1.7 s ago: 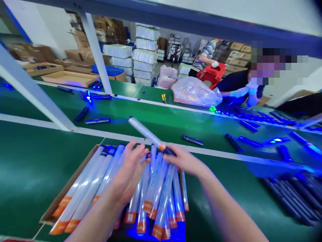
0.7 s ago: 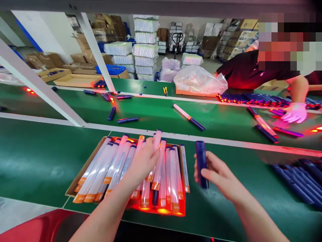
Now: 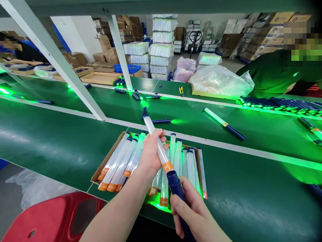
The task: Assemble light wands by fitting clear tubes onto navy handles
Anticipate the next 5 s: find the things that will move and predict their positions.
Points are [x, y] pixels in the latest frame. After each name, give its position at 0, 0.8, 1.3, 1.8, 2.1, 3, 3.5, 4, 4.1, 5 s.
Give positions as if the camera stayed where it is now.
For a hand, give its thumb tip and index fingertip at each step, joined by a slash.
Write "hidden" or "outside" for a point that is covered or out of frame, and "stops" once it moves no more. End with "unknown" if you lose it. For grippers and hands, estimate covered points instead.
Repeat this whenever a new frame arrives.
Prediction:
navy handle: [179, 202] [175, 208] [179, 204] [171, 196] [171, 202] [197, 165] [196, 171] stops
clear tube with orange label: [158, 145] [156, 144] [159, 140] [151, 138] [140, 137] [153, 157] [168, 182] [164, 168] [165, 162] [91, 153]
left hand: [165, 129]/[160, 132] [149, 123]/[158, 129] [159, 123]/[157, 128] [150, 124]/[151, 129] [137, 124]/[139, 129] [161, 171]/[152, 152] [158, 200]/[171, 176] [161, 180]/[163, 162] [166, 175]/[162, 156] [109, 154]/[96, 151]
right hand: [171, 193]/[167, 190] [167, 196]/[162, 200] [174, 187]/[164, 192] [166, 178]/[161, 190] [171, 181]/[163, 200] [198, 154]/[199, 150] [170, 135]/[170, 131] [172, 149]/[171, 150] [171, 151]/[168, 151] [164, 154]/[159, 152]

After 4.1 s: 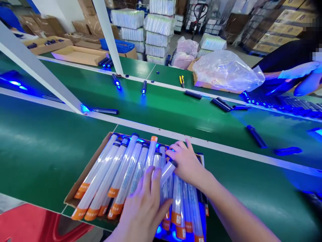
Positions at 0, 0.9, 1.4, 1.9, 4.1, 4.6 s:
clear tube with orange label: [163, 177] [59, 169] [82, 171] [73, 173] hidden hidden
navy handle: hidden hidden hidden [163, 162] outside [163, 172]
left hand: [163, 195]/[159, 170] [87, 170]/[70, 162] [93, 175]/[90, 160] [86, 174]/[90, 158] unknown
right hand: [170, 159]/[166, 158] [160, 162]/[155, 160] [162, 164]/[155, 160] [174, 157]/[168, 147] outside [172, 139]/[171, 137]

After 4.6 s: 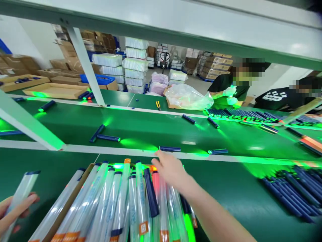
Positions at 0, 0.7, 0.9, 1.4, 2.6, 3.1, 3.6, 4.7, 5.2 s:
clear tube with orange label: hidden [154, 165] [164, 173] [167, 176] [155, 183] [164, 181] [166, 127] [202, 136] [202, 136]
navy handle: [170, 149] [198, 196] outside outside outside outside [177, 140] [221, 153] [221, 153]
navy handle: hidden hidden hidden [128, 148] [128, 148] [128, 148] [128, 148] [203, 188] outside
right hand: [155, 158]/[154, 156] [195, 180]/[185, 184] [199, 222]/[187, 237] [192, 236]/[171, 230] [174, 237]/outside [176, 235]/outside [165, 133]/[167, 133] [193, 189]/[184, 176] outside/[162, 215]

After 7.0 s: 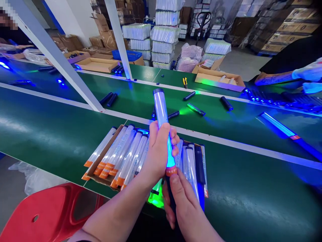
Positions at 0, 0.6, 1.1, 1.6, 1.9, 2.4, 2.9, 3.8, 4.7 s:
navy handle: [173, 200] [238, 161] [281, 135] [281, 135] [281, 135] [281, 135] [281, 135] [281, 135] hidden
clear tube with orange label: [165, 132] [257, 114] stops
navy handle: [173, 116] [208, 109] [209, 121] [239, 179] [199, 176] [162, 183] [190, 174] [198, 201] [184, 200]
clear tube with orange label: [147, 144] [147, 144] [141, 143] [151, 136] [148, 138] [142, 131] [155, 140] [171, 132] [171, 136]
left hand: [173, 120]/[165, 129] [154, 146]/[151, 145] [155, 135]/[150, 134] [141, 109]/[148, 117] [140, 121]/[148, 124] [139, 116]/[143, 120] [166, 129]/[164, 133] [162, 111]/[165, 114] [172, 114]/[170, 121]
right hand: [170, 175]/[162, 180] [204, 112]/[207, 113] [202, 125]/[202, 116] [203, 161]/[194, 154] [186, 157]/[172, 161] [169, 182]/[164, 170] [182, 177]/[182, 160] [187, 189]/[179, 177] [172, 182]/[168, 179]

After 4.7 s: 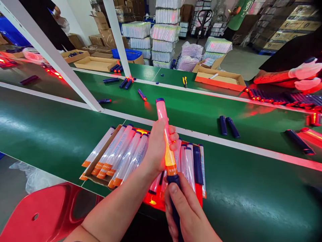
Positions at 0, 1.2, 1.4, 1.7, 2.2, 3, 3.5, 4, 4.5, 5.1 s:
navy handle: [176, 204] [283, 132] [283, 132] [283, 132] [283, 132] [283, 132] [283, 132] [283, 132] [283, 132] hidden
clear tube with orange label: [167, 136] [257, 105] [257, 105] [257, 105] [257, 105] [257, 105] [257, 105] [257, 105] [257, 105] hidden
navy handle: [142, 95] [170, 105] [182, 107] [178, 182] [190, 197] [208, 129] [211, 118] [223, 122] [254, 132] [254, 132]
clear tube with orange label: hidden hidden hidden [143, 102] [166, 122] [161, 126] [201, 103] [291, 120] stops
navy handle: [105, 101] [105, 101] [105, 101] [105, 101] [105, 101] [105, 101] [105, 101] [191, 113] [192, 161] [173, 188]
clear tube with orange label: hidden hidden hidden hidden hidden hidden [134, 149] [140, 142] [167, 150] [156, 133]
right hand: [168, 183]/[165, 180] [168, 108]/[171, 107] [179, 106]/[179, 110] [174, 170]/[168, 157] [178, 173]/[167, 172] unknown

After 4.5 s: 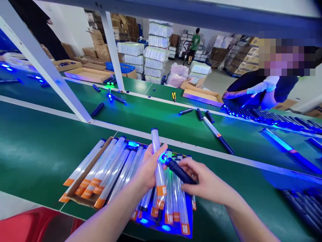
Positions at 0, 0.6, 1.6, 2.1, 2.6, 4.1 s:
navy handle: [181, 173] [166, 202] [165, 205] [179, 171] [204, 137] [204, 137]
clear tube with orange label: [158, 163] [148, 146] [151, 144] [157, 135] [187, 122] [187, 122]
navy handle: [98, 110] [98, 110] [98, 110] [98, 110] [155, 127] [187, 200]
clear tube with orange label: hidden hidden hidden hidden [125, 172] [160, 142]
left hand: [165, 143]/[160, 145] [147, 130]/[148, 135] [154, 131]/[149, 136] [156, 137]/[151, 138] [130, 168]/[129, 171] [159, 125]/[163, 130]
right hand: [180, 184]/[180, 172] [159, 192]/[156, 183] [154, 196]/[159, 180] [172, 161]/[172, 161] [152, 122]/[156, 120] [180, 187]/[168, 178]

